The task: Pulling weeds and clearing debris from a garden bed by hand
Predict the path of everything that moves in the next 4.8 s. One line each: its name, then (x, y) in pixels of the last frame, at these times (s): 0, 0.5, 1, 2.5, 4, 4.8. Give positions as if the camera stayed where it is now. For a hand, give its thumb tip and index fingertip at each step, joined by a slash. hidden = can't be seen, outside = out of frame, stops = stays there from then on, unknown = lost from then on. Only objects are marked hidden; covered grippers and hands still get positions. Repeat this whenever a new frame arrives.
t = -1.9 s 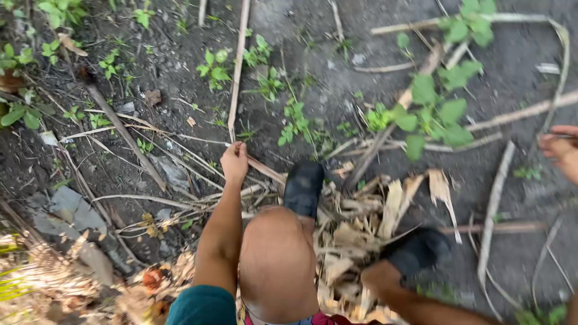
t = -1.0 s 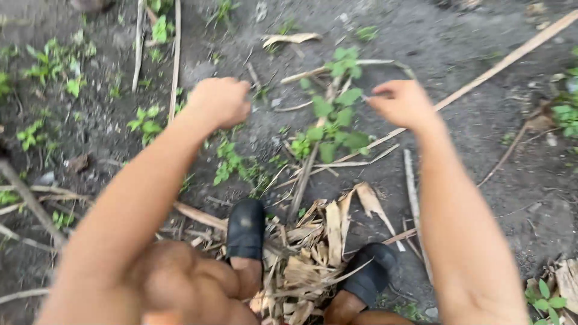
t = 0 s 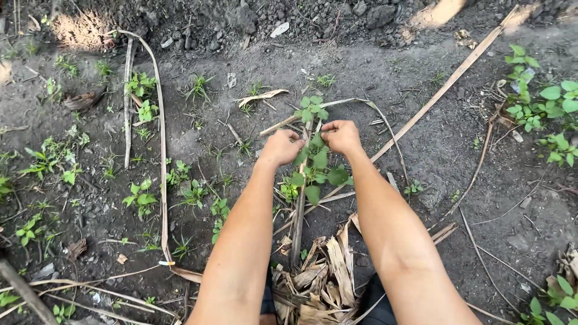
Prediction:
left hand: (305, 142)/(301, 139) (319, 146)/(318, 132) (275, 147)/(273, 141) (334, 150)/(337, 143) (307, 139)/(305, 136) (318, 138)/(316, 129)
right hand: (323, 136)/(323, 129) (336, 115)/(338, 107) (399, 155)/(395, 152) (346, 138)/(345, 141) (304, 157)/(303, 156) (316, 135)/(316, 125)

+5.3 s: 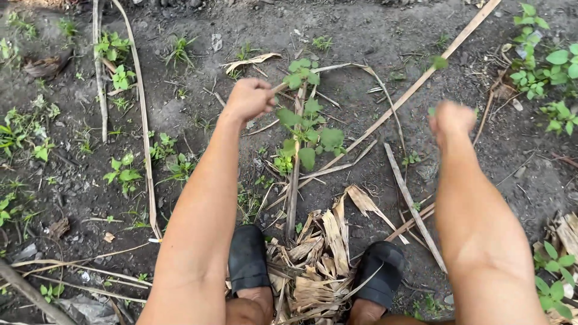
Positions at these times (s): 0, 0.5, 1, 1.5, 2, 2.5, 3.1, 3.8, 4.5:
large broad-leaved weed: (307, 134) (307, 134) (307, 134) (307, 134) (316, 87) (326, 84) (327, 92) (343, 87) (343, 90)
pale green leaf: (439, 62) (451, 81) stops
left hand: (274, 94)/(271, 90) (259, 128)/(257, 128) (243, 136)/(243, 136) (248, 139)/(246, 136) (239, 139)/(238, 136) (244, 135)/(240, 130) (246, 134)/(241, 128) (246, 138)/(243, 136) (254, 134)/(249, 137)
right hand: (421, 104)/(422, 104) (367, 135)/(373, 126) (369, 143)/(373, 135) (329, 130)/(325, 127) (315, 129)/(308, 124) (310, 128)/(310, 125) (312, 134)/(312, 129) (323, 120)/(320, 117) (325, 123)/(324, 120)

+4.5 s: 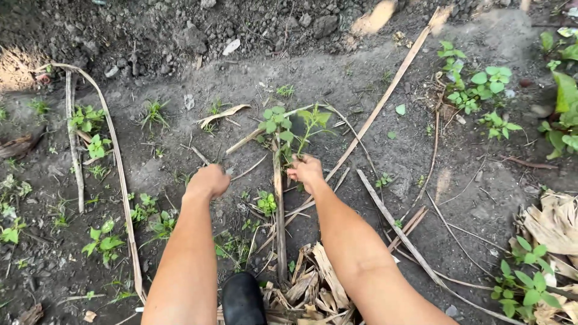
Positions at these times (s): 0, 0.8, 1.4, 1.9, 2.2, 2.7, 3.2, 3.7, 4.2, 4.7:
large broad-leaved weed: (307, 129) (273, 149) (287, 206) (304, 204) (304, 208) (303, 212) (394, 153) (414, 182) stops
small bright green weed: (266, 203) (266, 203) (266, 203) (266, 203) (266, 203) (266, 203) (266, 203) (266, 203) (265, 197) (326, 162)
left hand: (229, 181)/(225, 185) (235, 177)/(227, 178) (235, 183)/(227, 184) (235, 180)/(227, 183) (236, 175)/(230, 177) (241, 174)/(237, 176) (278, 162)/(275, 163) (236, 178)/(232, 178) (232, 176)/(231, 178) (237, 172)/(239, 175)
right hand: (296, 160)/(295, 157) (286, 176)/(284, 166) (288, 181)/(289, 180) (294, 175)/(293, 182) (291, 176)/(292, 182) (296, 180)/(300, 179) (386, 118)/(387, 114) (330, 161)/(325, 161) (266, 202)/(268, 187) (282, 216)/(283, 208)

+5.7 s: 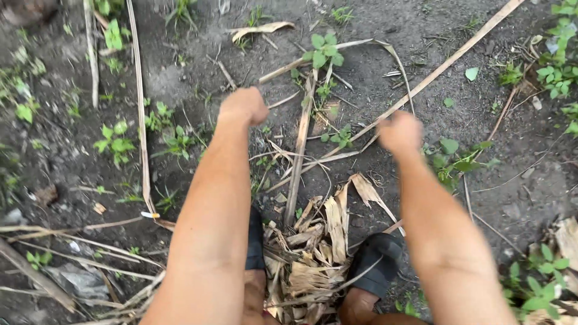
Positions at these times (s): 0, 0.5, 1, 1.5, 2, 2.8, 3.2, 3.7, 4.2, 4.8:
weed with rosette of pale round leaves: (323, 51) (323, 51) (323, 51) (323, 51) (323, 51) (318, 45) (331, 57) (353, 58) (401, 29) (506, 112)
bent dry stalk strip: (358, 42) (358, 42) (358, 42) (358, 42) (358, 42) (358, 42) (360, 51) (368, 53) (359, 38) (363, 47)
left hand: (263, 113)/(255, 116) (259, 115)/(251, 117) (258, 115)/(256, 114) (270, 113)/(261, 118) (278, 117)/(268, 116) (236, 124)/(231, 125) (240, 123)/(235, 123) (238, 122)/(232, 121) (258, 113)/(251, 114) (264, 113)/(254, 113)
right hand: (378, 129)/(385, 124) (316, 126)/(327, 118) (325, 126)/(320, 122) (326, 118)/(328, 121) (508, 125)/(515, 125) (322, 74)/(326, 62) (325, 73)/(329, 76) (336, 71)/(331, 73) (380, 43)/(375, 44) (404, 109)/(415, 107)

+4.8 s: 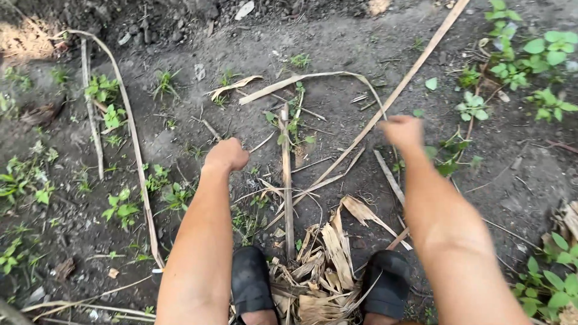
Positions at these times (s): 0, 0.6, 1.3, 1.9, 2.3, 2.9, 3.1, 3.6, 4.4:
cigarette with orange filter: (157, 270) (157, 270) (157, 270) (157, 270) (157, 270) (157, 270) (157, 270) (157, 270) (144, 272)
left hand: (246, 153)/(239, 154) (244, 161)/(238, 161) (238, 160)/(232, 159) (240, 159)/(235, 156) (247, 155)/(242, 157) (241, 142)/(238, 149) (235, 144)/(232, 153) (179, 143)/(187, 142) (152, 266)/(160, 264)
right hand: (377, 123)/(387, 119) (291, 151)/(295, 152) (290, 154)/(297, 155) (289, 156)/(297, 160) (291, 154)/(298, 160) (305, 147)/(308, 156) (305, 147)/(308, 157) (307, 139)/(315, 142) (303, 134)/(315, 129)

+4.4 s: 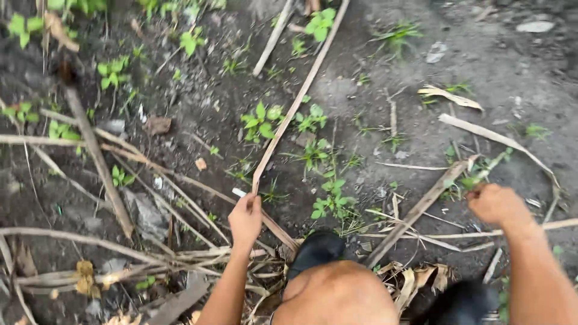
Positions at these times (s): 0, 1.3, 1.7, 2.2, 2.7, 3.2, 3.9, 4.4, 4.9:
small leafy seedling: (321, 24) (321, 24) (321, 24) (321, 24) (316, 31) (311, 38) (379, 69) (451, 115) (451, 115)
right hand: (470, 194)/(476, 195) (446, 90)/(446, 90) (488, 103)/(487, 103) (483, 98)/(480, 100) (517, 118)/(513, 122) (544, 168)/(540, 170) (537, 141)/(535, 145) (549, 179)/(542, 183) (547, 182)/(543, 187)

